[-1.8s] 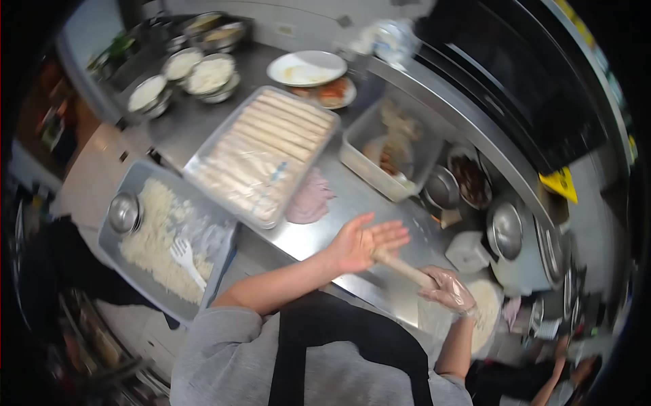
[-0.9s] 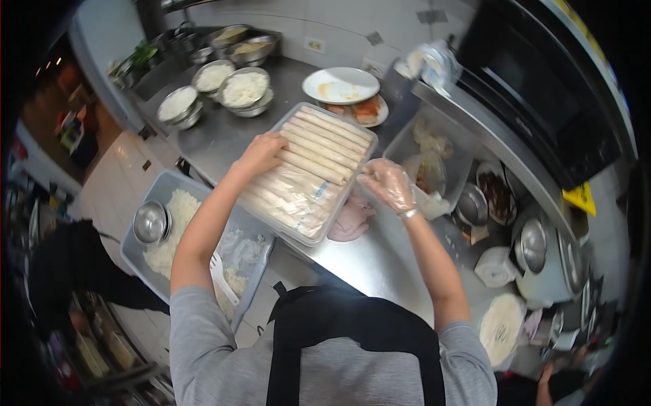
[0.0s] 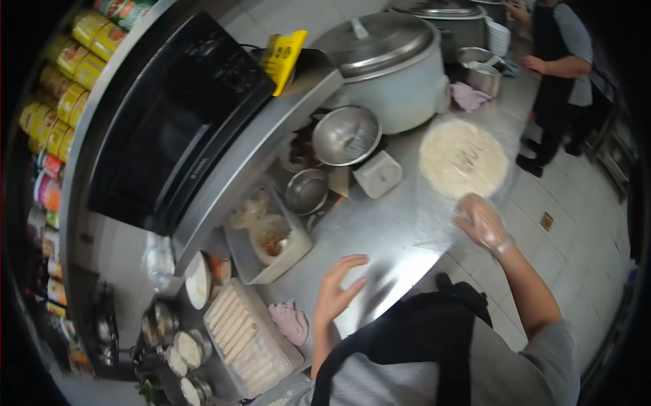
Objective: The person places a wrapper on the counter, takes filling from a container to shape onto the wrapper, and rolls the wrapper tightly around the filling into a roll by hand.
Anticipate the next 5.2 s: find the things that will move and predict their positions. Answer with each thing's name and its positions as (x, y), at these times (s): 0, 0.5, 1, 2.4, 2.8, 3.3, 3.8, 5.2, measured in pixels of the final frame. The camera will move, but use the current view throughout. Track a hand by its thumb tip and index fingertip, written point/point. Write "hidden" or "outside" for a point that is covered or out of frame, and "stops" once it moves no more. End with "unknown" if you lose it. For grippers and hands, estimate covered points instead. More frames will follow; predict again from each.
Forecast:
thin round wrapper: hidden hidden hidden hidden hidden hidden (458, 158) (448, 179)
stack of round wrappers: (463, 160) (463, 160) (463, 160) (464, 158) (466, 155) (501, 119) (459, 160) (421, 183)
clear plastic wrapper bag: (455, 193) (482, 189) (477, 187) (478, 177) (478, 172) (460, 190) (443, 211) (443, 211)
left hand: (366, 276)/(363, 259) (417, 240)/(417, 227) (476, 233)/(477, 221) (451, 173)/(450, 161) (451, 158)/(442, 152) (442, 228)/(440, 216) (399, 268)/(398, 254) (383, 217)/(401, 208)
right hand: (458, 218)/(462, 210) (472, 212)/(477, 203) (490, 194)/(487, 182) (473, 170)/(469, 160) (471, 173)/(469, 168) (512, 67)/(503, 58) (457, 194)/(456, 182) (430, 161)/(422, 155)

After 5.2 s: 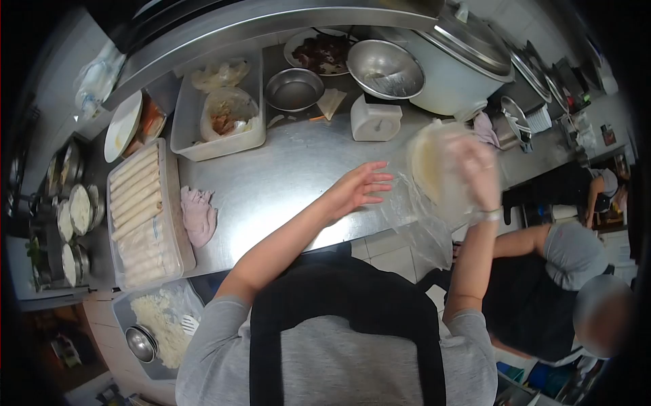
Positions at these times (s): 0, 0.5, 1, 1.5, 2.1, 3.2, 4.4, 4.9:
thin round wrapper: (455, 178) (373, 191) (291, 202) (295, 188) (291, 186) (286, 188) stops
left hand: (371, 163)/(386, 167) (345, 165)/(358, 162) (227, 209)/(226, 204) (281, 210)/(279, 194) (274, 235)/(270, 217) (213, 108)/(203, 105) (214, 113)/(211, 113) (201, 103)/(208, 102)
right hand: (459, 154)/(453, 143) (443, 166)/(447, 155) (405, 148)/(405, 138) (337, 207)/(336, 201) (336, 175)/(333, 169) (223, 137)/(236, 135) (215, 127)/(220, 108) (217, 127)/(217, 110)

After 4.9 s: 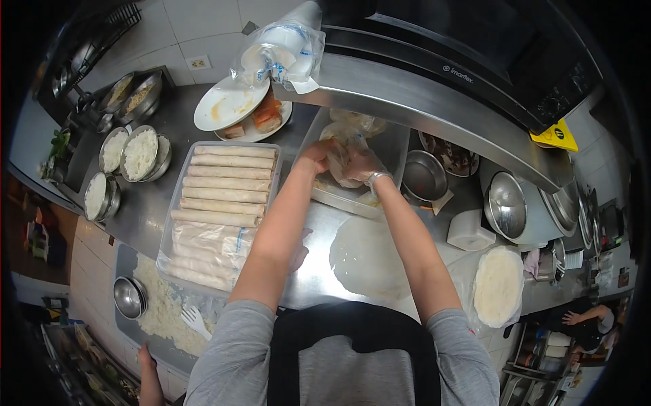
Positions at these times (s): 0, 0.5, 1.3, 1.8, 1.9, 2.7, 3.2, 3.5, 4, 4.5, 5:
portion of orange meat filling: hidden hidden hidden (399, 171) (433, 193) (502, 218) stops
pink cloth: (299, 251) (299, 251) (299, 251) (299, 251) (299, 251) (291, 245) (294, 248) (295, 252) (288, 249) (286, 250) (280, 262)
left hand: (333, 135)/(338, 137) (330, 141)/(333, 143) (324, 140)/(329, 141) (337, 142)/(318, 133) (335, 143)/(315, 129) (299, 237)/(293, 224) (305, 236)/(296, 235) (315, 241)/(299, 238) (316, 243)/(298, 236) (320, 243)/(299, 234) (319, 247)/(295, 239)
right hand: (342, 171)/(347, 152) (350, 154)/(353, 151) (345, 163)/(350, 158) (408, 172)/(401, 150) (442, 201)/(441, 174) (505, 212)/(507, 200) (530, 219)/(527, 210) (460, 215)/(461, 216) (343, 174)/(336, 152) (341, 164)/(336, 158) (332, 153)/(336, 152)

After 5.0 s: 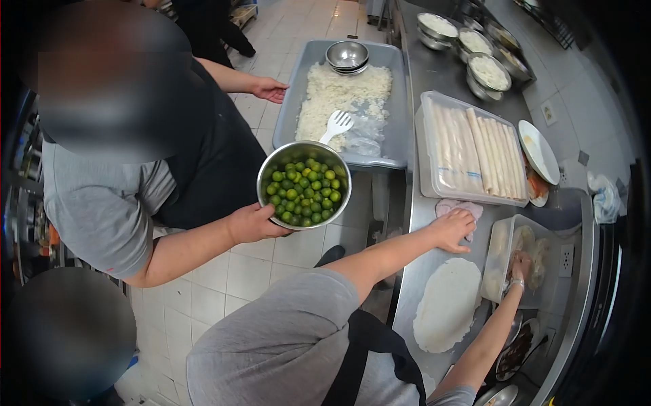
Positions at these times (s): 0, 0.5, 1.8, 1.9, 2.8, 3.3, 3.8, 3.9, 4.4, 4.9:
right hand: (517, 249)/(517, 252) (519, 251)/(524, 257) (513, 254)/(512, 255) (511, 254)/(511, 254) (522, 277)/(528, 272) outside outside outside outside outside

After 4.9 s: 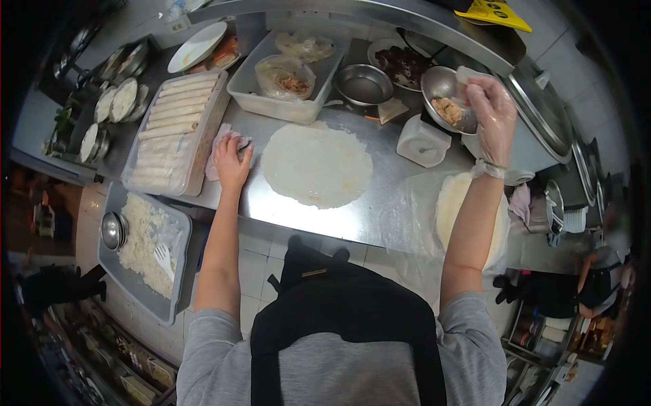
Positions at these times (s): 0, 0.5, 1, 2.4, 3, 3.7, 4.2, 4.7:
portion of orange meat filling: (447, 110) (442, 106) (439, 105) (313, 164) (303, 155) (301, 160) (299, 158) (295, 157)
left hand: (250, 146)/(238, 135) (418, 95)/(408, 69) (414, 105)/(417, 81) (272, 185)/(276, 173) (270, 187)/(275, 173) (269, 191)/(275, 174) stops
right hand: (472, 84)/(467, 80) (444, 116)/(439, 97) (424, 96)/(430, 97) (316, 145)/(320, 135) (300, 149)/(309, 131) (300, 165)/(303, 139) (290, 159)/(293, 139) (295, 164)/(292, 138)

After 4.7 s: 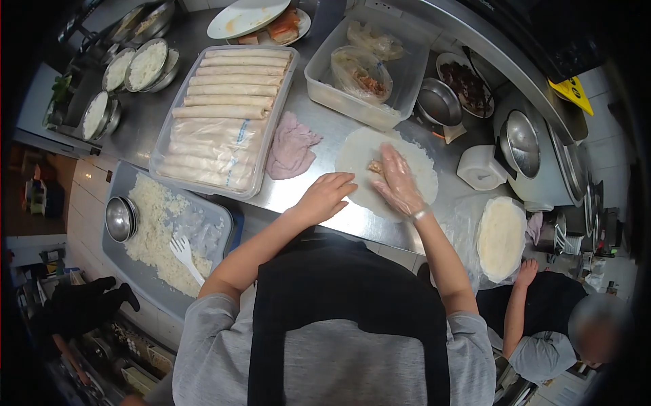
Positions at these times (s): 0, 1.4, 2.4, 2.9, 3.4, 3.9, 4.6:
portion of orange meat filling: (378, 168) (361, 169) (362, 169) (358, 165) (356, 165) (356, 165) (361, 168)
left hand: (345, 200)/(355, 182) (340, 214)/(349, 195) (335, 198)/(340, 180) (337, 198)/(339, 179) (335, 188)/(338, 170) (346, 185)/(346, 139) (346, 185)/(346, 137)
right hand: (378, 176)/(380, 149) (355, 170)/(362, 157) (366, 183)/(375, 161) (351, 174)/(357, 156) (351, 173)/(357, 152) (352, 168)/(357, 155) (369, 175)/(371, 158)

